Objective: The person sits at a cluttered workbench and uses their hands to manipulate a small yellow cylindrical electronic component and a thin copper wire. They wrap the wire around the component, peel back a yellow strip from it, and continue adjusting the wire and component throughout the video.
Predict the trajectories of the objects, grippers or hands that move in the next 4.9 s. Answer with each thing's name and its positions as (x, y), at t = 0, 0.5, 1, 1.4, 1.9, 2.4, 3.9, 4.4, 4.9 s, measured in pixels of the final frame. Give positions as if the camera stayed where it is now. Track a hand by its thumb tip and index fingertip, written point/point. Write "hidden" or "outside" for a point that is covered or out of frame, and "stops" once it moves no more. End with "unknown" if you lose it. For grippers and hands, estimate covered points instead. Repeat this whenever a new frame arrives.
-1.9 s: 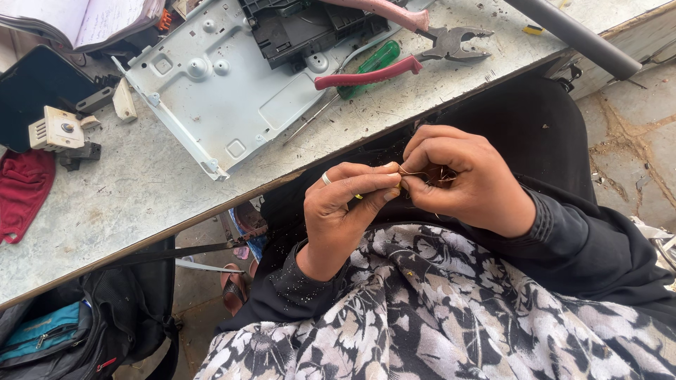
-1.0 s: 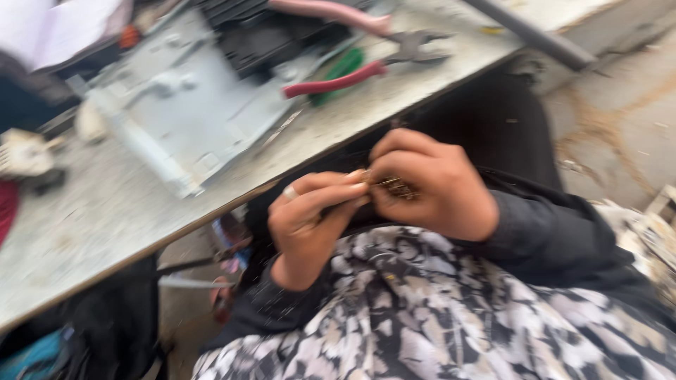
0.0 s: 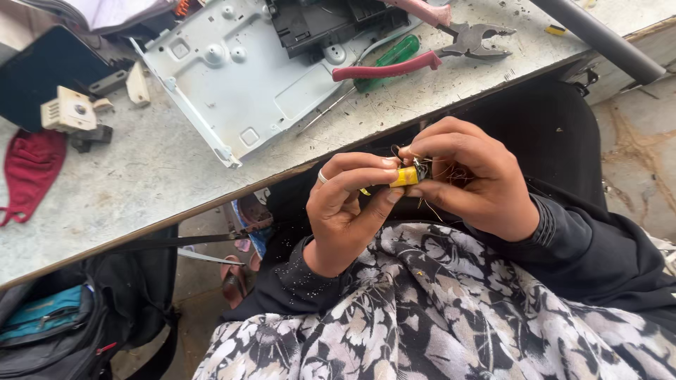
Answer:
small yellow electronic component: (410, 175) (397, 163) (395, 171) (400, 163) (397, 168) (400, 166) (415, 170) (410, 177) (409, 173)
tangle of thin copper wire: (448, 173) (429, 173) (423, 185) (429, 178) (433, 173) (435, 173) (451, 162) (455, 169) (448, 169)
left hand: (399, 190)/(391, 171) (380, 173)/(377, 161) (382, 172)/(378, 165) (387, 176)/(385, 170) (383, 170)/(382, 163) (389, 177)/(384, 172) (401, 199)/(397, 171) (390, 196)/(394, 172) (389, 189)/(390, 168)
right hand: (414, 190)/(408, 152) (405, 175)/(392, 141) (404, 181)/(390, 151) (409, 174)/(397, 144) (409, 177)/(393, 147) (410, 175)/(398, 145) (426, 176)/(416, 149) (423, 191)/(407, 152) (416, 199)/(407, 154)

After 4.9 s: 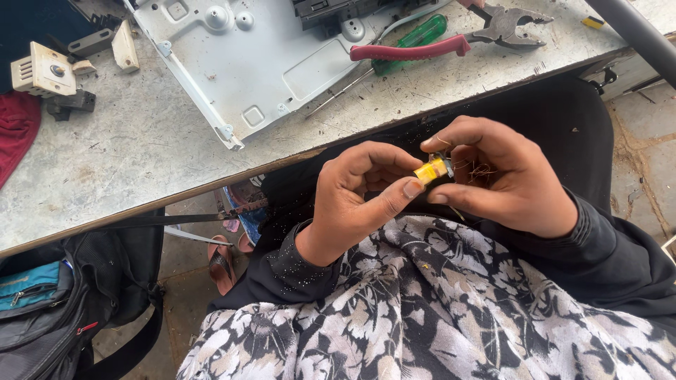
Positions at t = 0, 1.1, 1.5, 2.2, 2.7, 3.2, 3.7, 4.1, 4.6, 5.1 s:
small yellow electronic component: (434, 170) (423, 161) (422, 162) (422, 154) (416, 157) (423, 157) (413, 152) (405, 159) (419, 145) (415, 149)
tangle of thin copper wire: (477, 169) (456, 172) (457, 169) (443, 180) (437, 182) (452, 182) (450, 177) (448, 172) (446, 167) (470, 163)
left hand: (412, 186)/(414, 164) (413, 176)/(416, 163) (408, 169)/(410, 159) (410, 168)/(409, 153) (407, 168)/(398, 163) (404, 166)/(406, 156) (405, 159)/(403, 150) (401, 157)/(397, 151) (413, 165)/(406, 138) (401, 160)/(402, 132)
right hand: (439, 198)/(433, 149) (429, 176)/(420, 146) (428, 174)/(417, 143) (427, 163)/(419, 133) (422, 166)/(410, 136) (430, 162)/(418, 136) (420, 160)/(410, 130) (416, 169)/(401, 140) (428, 159)/(418, 123) (430, 163)/(434, 130)

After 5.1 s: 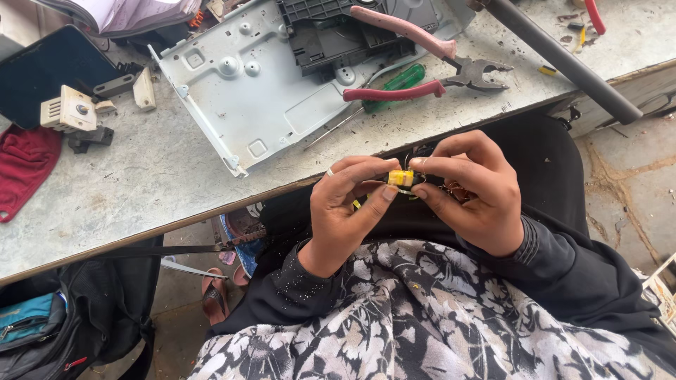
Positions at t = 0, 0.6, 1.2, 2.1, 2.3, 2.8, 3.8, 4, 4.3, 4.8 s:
small yellow electronic component: (404, 177) (384, 168) (375, 161) (383, 161) (386, 161) (388, 162) (395, 157) (400, 163) (410, 170) (410, 170)
tangle of thin copper wire: (451, 189) (426, 186) (433, 173) (432, 159) (447, 156) (465, 155) (441, 168) (449, 169) (457, 173) (463, 176)
left hand: (392, 186)/(392, 162) (368, 170)/(375, 152) (358, 162)/(368, 147) (363, 161)/(377, 147) (367, 161)/(377, 145) (369, 167)/(384, 153) (373, 164)/(391, 154) (385, 169)/(398, 160) (401, 186)/(410, 178) (399, 185)/(403, 174)
right hand: (417, 190)/(419, 161) (411, 190)/(394, 148) (446, 159)/(446, 176) (412, 172)/(417, 149) (422, 167)/(433, 147) (438, 161)/(451, 144) (419, 170)/(426, 148) (424, 168)/(431, 150) (431, 172)/(443, 149) (435, 171)/(452, 152)

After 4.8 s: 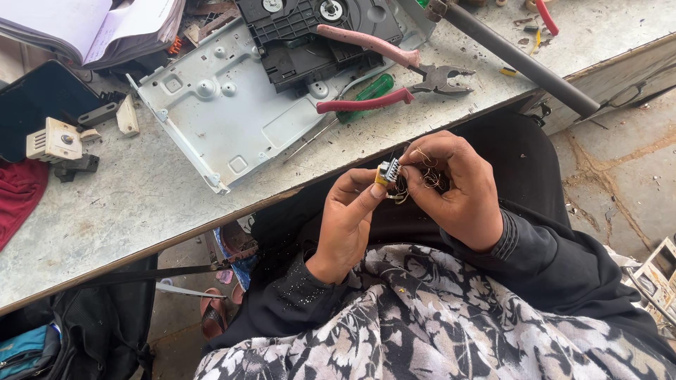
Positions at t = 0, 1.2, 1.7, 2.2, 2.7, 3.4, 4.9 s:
small yellow electronic component: (387, 173) (382, 183) (382, 183) (360, 164) (362, 171) (285, 169) (373, 147)
tangle of thin copper wire: (433, 174) (433, 183) (431, 184) (418, 158) (463, 139) hidden hidden
left hand: (377, 188)/(381, 177) (379, 197)/(370, 183) (381, 198)/(370, 183) (351, 178)/(373, 162) (355, 184)/(374, 181) (292, 179)/(306, 160) (364, 148)/(388, 148)
right hand: (408, 171)/(419, 152) (404, 176)/(422, 160) (406, 178)/(421, 165) (402, 162)/(405, 153) (444, 126)/(445, 114) (379, 301)/(354, 204) (380, 246)/(363, 225)

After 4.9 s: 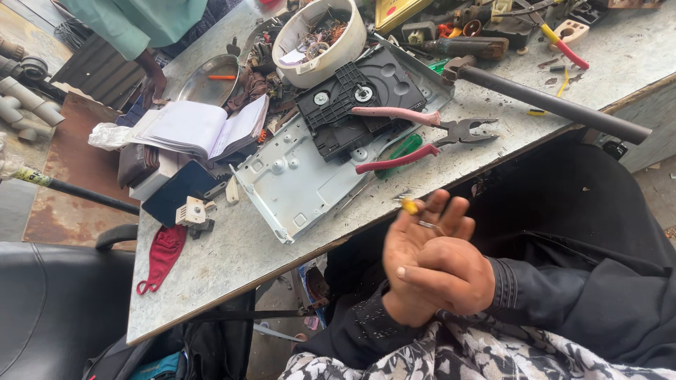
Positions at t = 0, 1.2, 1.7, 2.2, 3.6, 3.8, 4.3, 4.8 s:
small yellow electronic component: (408, 205) (375, 203) (385, 207) (350, 214) (414, 232) (416, 234) (415, 237) (421, 250)
left hand: (401, 206)/(419, 205) (374, 206)/(392, 204) (388, 219)/(416, 199) (349, 216)/(363, 210) (412, 247)/(398, 234) (414, 246)/(399, 231) (408, 242)/(400, 230) (406, 237)/(419, 236)
right hand: (424, 291)/(404, 271) (414, 302)/(394, 280) (420, 268)/(408, 220) (405, 334)/(368, 282) (460, 214)/(440, 189) (468, 210)/(442, 202) (460, 230)/(448, 190) (445, 240)/(418, 184)

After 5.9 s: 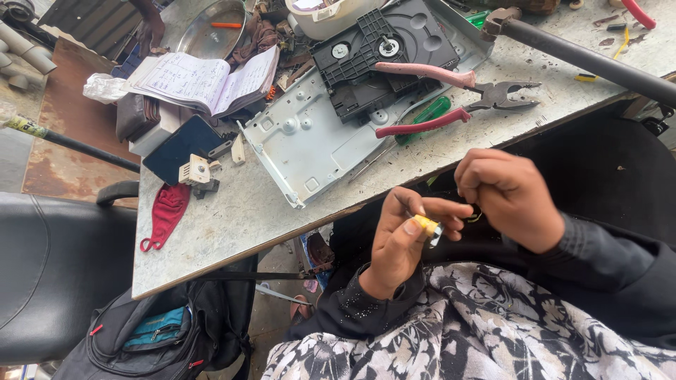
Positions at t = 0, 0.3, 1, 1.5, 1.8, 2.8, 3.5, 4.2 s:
small yellow electronic component: (429, 228) (419, 214) (415, 202) (414, 202) (422, 204) (421, 197) (432, 199) (436, 199)
left hand: (417, 216)/(419, 209) (406, 207)/(412, 201) (400, 197)/(405, 189) (401, 197)/(404, 187) (407, 201)/(409, 187) (412, 202)/(415, 176) (435, 209)/(426, 190) (442, 210)/(438, 187)
right hand: (476, 184)/(472, 191) (471, 197)/(457, 196) (473, 181)/(483, 175) (493, 200)/(487, 206) (462, 194)/(452, 194) (440, 206)/(435, 189) (449, 209)/(444, 192) (452, 209)/(451, 194)

